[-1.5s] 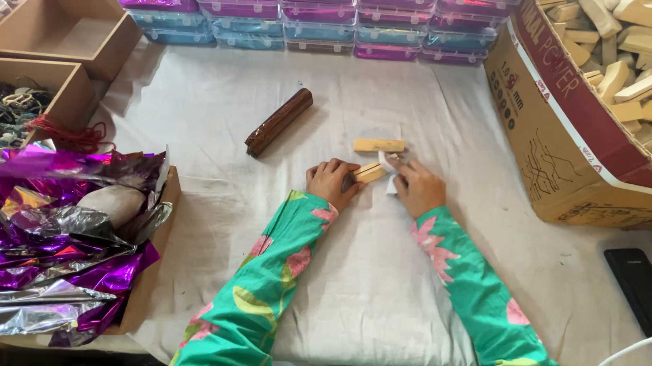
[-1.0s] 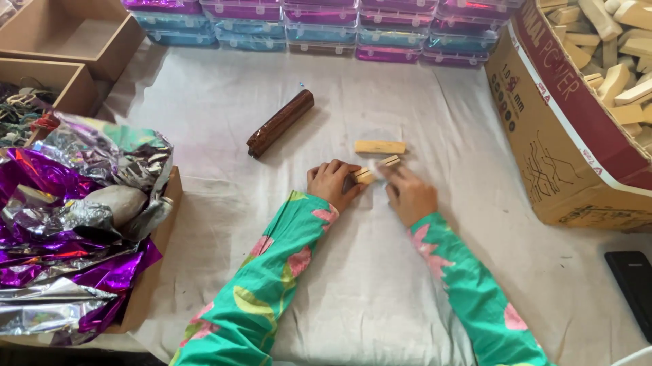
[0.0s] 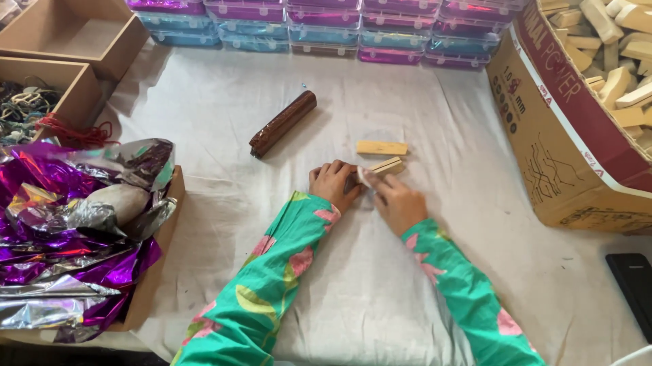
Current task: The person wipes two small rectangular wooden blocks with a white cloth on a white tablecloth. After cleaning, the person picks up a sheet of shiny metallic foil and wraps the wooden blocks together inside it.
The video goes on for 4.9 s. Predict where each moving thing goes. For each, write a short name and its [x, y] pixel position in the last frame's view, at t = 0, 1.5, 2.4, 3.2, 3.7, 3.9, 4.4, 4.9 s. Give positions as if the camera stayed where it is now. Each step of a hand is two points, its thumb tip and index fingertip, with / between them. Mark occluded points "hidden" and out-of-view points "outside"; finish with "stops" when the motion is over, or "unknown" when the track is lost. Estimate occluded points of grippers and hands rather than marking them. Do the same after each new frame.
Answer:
small white cloth: [364, 179] [360, 178] [358, 180] [365, 178] [358, 181] [391, 172] [390, 162] [385, 163]
right hand: [376, 196]/[365, 173] [375, 194]/[361, 172] [372, 198]/[357, 175] [377, 198]/[367, 173] [369, 200]/[358, 177] [399, 179]/[392, 161] [400, 175]/[393, 152] [399, 180]/[386, 157]

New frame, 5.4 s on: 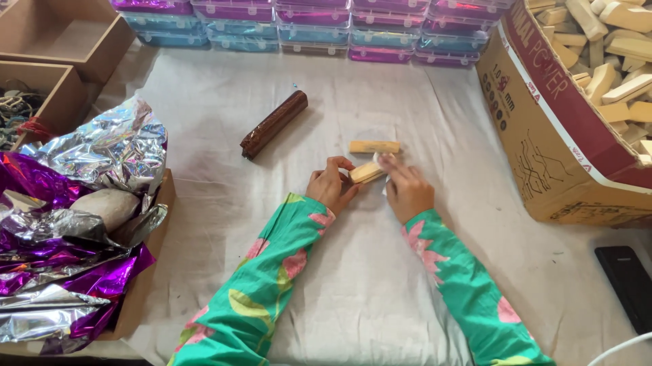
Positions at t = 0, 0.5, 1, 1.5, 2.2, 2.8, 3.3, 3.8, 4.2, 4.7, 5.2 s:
small white cloth: [380, 163] [379, 167] [373, 171] [368, 172] [372, 167] [386, 168] stops
right hand: [392, 181]/[380, 160] [390, 181]/[379, 163] [389, 188]/[373, 167] [384, 192]/[365, 170] [386, 183]/[370, 161] [399, 177]/[384, 154] [396, 180]/[381, 157] [391, 184]/[378, 162] [398, 178]/[385, 156] [395, 182]/[380, 157] [392, 184]/[378, 160]

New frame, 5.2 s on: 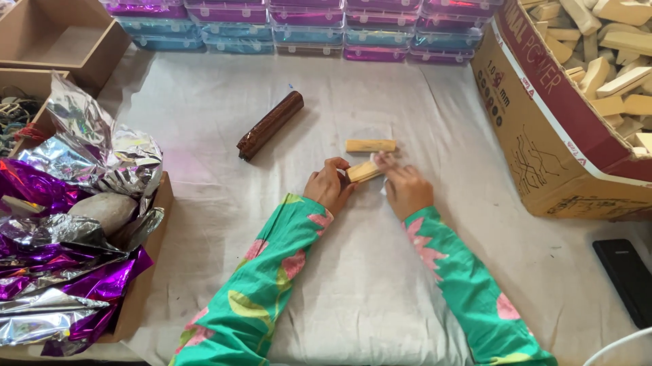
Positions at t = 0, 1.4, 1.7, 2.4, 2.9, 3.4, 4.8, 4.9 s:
small white cloth: [379, 166] [379, 166] [365, 168] [380, 166] [374, 166] [382, 168] [361, 173] [348, 178]
right hand: [389, 181]/[375, 157] [392, 177]/[376, 155] [378, 185]/[361, 164] [389, 183]/[374, 159] [386, 185]/[370, 160] [395, 177]/[381, 157] [378, 189]/[359, 173] [368, 194]/[347, 178]

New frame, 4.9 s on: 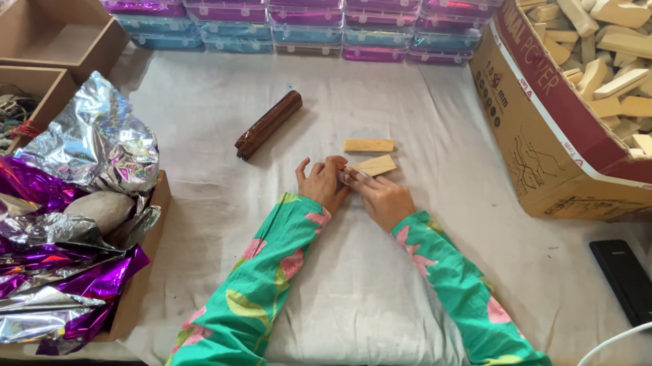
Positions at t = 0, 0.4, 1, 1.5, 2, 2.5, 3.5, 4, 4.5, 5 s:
small white cloth: [345, 176] [348, 173] [375, 177] [383, 169] [375, 169] [363, 173] [354, 173] [370, 173] [375, 170] [379, 169]
right hand: [365, 192]/[344, 176] [365, 190]/[347, 174] [384, 176]/[367, 158] [391, 173]/[381, 159] [383, 177]/[371, 164] [373, 186]/[363, 173] [369, 188]/[355, 173] [380, 180]/[366, 163] [386, 175]/[372, 159] [390, 174]/[377, 157]

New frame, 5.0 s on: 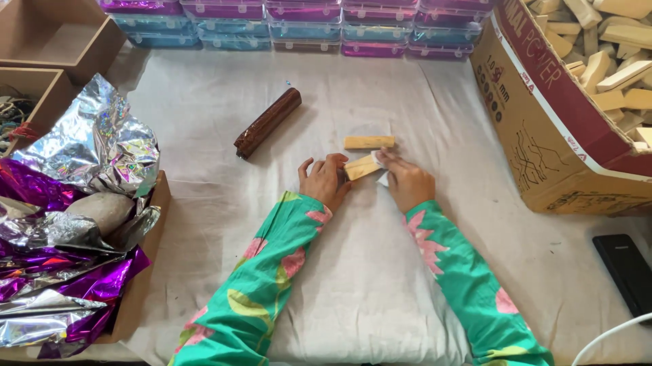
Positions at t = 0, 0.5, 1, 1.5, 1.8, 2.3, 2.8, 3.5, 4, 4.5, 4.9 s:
small white cloth: [380, 167] [385, 166] [383, 165] [379, 166] [373, 164] [383, 158] [392, 161] [383, 159] [387, 158] [389, 160] [390, 164]
left hand: [350, 186]/[343, 159] [351, 185]/[343, 160] [350, 186]/[343, 159] [351, 186]/[343, 160] [352, 185]/[344, 160] [352, 186]/[343, 160] [353, 185]/[347, 153] [352, 184]/[345, 158] [350, 186]/[341, 148] [360, 192]/[347, 144] [358, 186]/[347, 160]
right hand: [391, 172]/[377, 154] [396, 168]/[383, 155] [393, 169]/[380, 153] [388, 177]/[375, 159] [380, 177]/[364, 155] [392, 173]/[372, 151] [399, 171]/[382, 146] [387, 170]/[370, 156] [390, 170]/[376, 154] [390, 175]/[378, 158] [389, 175]/[377, 160]

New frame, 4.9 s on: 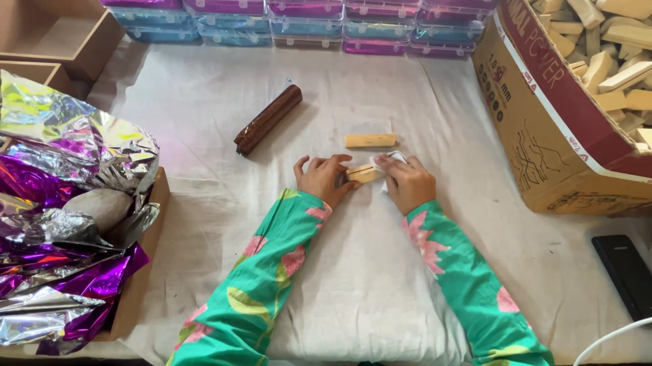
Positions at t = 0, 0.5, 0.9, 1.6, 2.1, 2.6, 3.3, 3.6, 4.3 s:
small white cloth: [390, 163] [388, 163] [386, 163] [374, 167] [380, 163] [386, 160] [368, 166] [368, 166] [385, 160]
right hand: [389, 174]/[377, 159] [389, 177]/[375, 158] [390, 172]/[377, 156] [378, 179]/[363, 162] [384, 176]/[370, 156] [388, 175]/[374, 156] [371, 181]/[356, 166] [373, 185]/[353, 166] [389, 172]/[374, 151]

